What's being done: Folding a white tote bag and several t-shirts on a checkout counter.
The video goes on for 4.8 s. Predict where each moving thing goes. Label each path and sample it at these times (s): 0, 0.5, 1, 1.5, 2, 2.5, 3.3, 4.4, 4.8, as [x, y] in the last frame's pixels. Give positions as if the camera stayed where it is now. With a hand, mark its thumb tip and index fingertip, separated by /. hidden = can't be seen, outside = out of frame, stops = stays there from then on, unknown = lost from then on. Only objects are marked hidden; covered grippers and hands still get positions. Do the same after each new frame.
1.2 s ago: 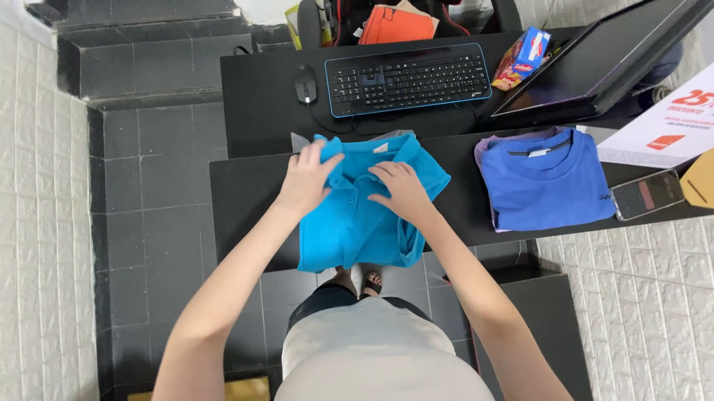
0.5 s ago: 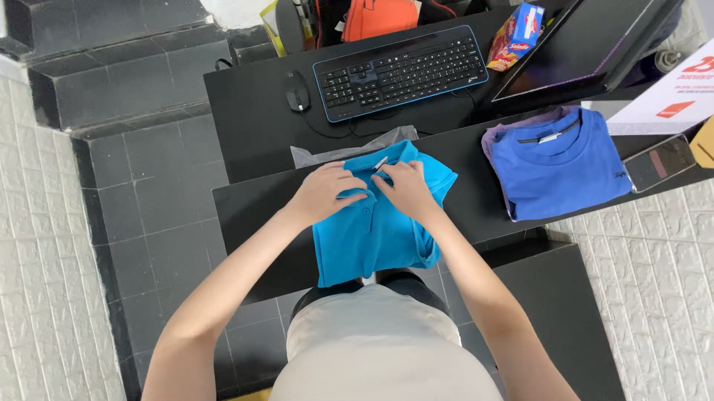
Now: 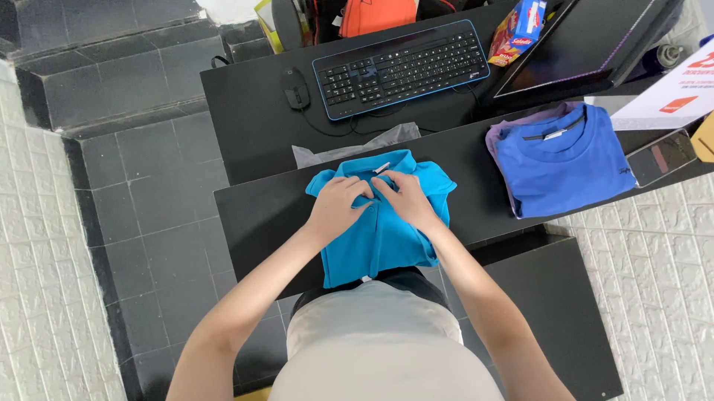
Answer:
left hand: [369, 199]/[368, 197] [368, 197]/[373, 184] [369, 201]/[370, 192] [344, 187]/[346, 180] [367, 192]/[374, 187] [368, 193]/[371, 179] [376, 195]/[375, 186] [379, 194]/[383, 186] [374, 184]/[382, 187]
right hand: [375, 178]/[375, 192] [385, 190]/[377, 187] [382, 197]/[378, 191] [400, 184]/[395, 171] [388, 176]/[388, 175] [383, 186]/[372, 177] [387, 186]/[377, 184] [390, 185]/[380, 187] [386, 188]/[377, 180]

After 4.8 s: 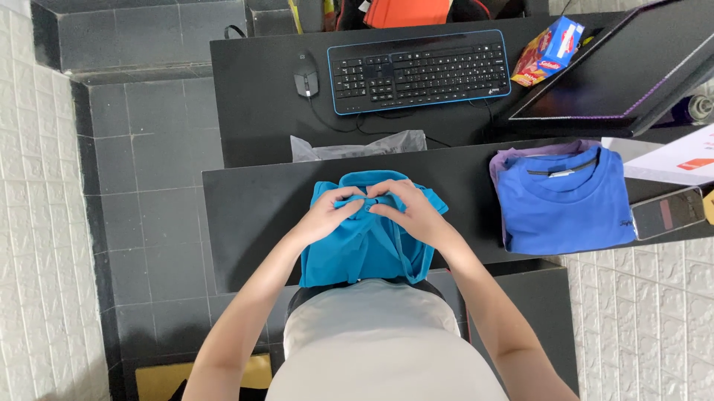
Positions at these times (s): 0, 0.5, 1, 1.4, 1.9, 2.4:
turquoise polo shirt: [368, 231] [369, 232] [370, 231] [368, 229] [369, 233] [393, 274]
left hand: [362, 199]/[370, 203] [368, 201]/[375, 207] [370, 199]/[378, 206] [352, 199]/[362, 197] [334, 193]/[326, 172] [351, 236]/[363, 225]
right hand: [373, 206]/[366, 196] [371, 214]/[368, 195] [375, 207]/[376, 191] [398, 196]/[410, 172] [426, 208]/[416, 200] [465, 284]/[471, 266]

